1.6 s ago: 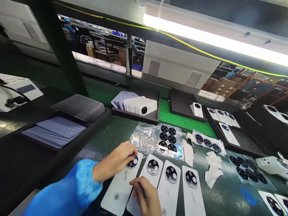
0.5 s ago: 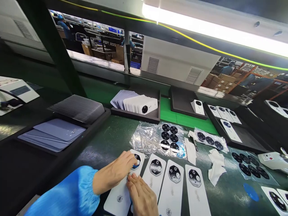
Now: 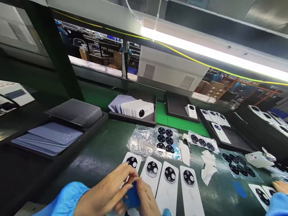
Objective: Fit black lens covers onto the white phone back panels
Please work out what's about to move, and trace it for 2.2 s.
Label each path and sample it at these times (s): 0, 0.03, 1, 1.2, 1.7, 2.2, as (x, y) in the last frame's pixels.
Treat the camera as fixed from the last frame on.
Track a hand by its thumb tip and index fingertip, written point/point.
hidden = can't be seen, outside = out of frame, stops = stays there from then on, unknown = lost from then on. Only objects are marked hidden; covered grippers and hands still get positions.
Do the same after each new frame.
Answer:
white phone back panel: (127, 174) (127, 174) (127, 174) (127, 174) (127, 174) (121, 185)
blue protective film: (132, 196) (134, 195) (141, 142) (142, 136) stops
right hand: (138, 175)/(124, 190) (140, 174)/(124, 191) (153, 205)/(156, 176) (178, 187)/(175, 172) (170, 156)/(168, 146) (167, 151)/(167, 145)

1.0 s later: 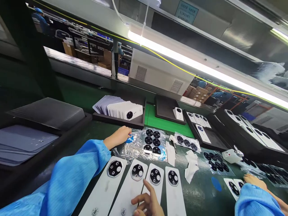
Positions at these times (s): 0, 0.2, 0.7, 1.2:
blue protective film: (127, 144) (129, 138) stops
right hand: (135, 209)/(141, 178) (161, 188)/(160, 172) (156, 157)/(155, 147) (154, 153)/(154, 146)

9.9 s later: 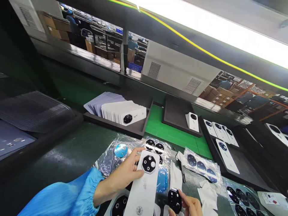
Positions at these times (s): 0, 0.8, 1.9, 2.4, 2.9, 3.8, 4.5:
white phone back panel: (144, 189) (142, 211) outside outside outside outside outside
left hand: (147, 174)/(147, 150) (143, 197)/(148, 163) outside/(141, 189) (129, 211)/(138, 193) outside/(138, 196) (132, 214)/(137, 191) outside/(138, 189)

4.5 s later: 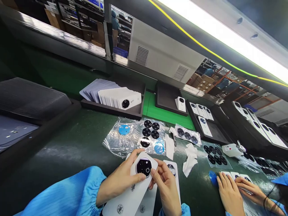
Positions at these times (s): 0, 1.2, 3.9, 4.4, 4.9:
white phone back panel: (133, 187) (132, 193) (129, 99) stops
black round lens cover: (144, 167) (142, 174) (129, 102) (129, 103) (127, 105)
left hand: (144, 174)/(144, 150) (148, 164)/(147, 160) (130, 102)/(128, 98) (129, 103)/(128, 98) (123, 103)/(126, 102)
right hand: (152, 166)/(149, 160) (150, 168)/(146, 175) unknown

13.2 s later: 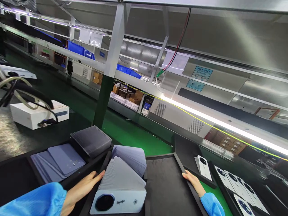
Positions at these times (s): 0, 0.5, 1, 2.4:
white phone back panel: (119, 202) (144, 168) (156, 166) (146, 155)
black round lens cover: (104, 202) (136, 173) hidden (144, 159)
black tray of stacked back panels: (144, 189) (150, 157) (150, 157) (137, 153)
left hand: (102, 171)/(97, 176) (126, 159)/(121, 166) (131, 165)/(129, 172) (128, 154)/(128, 155)

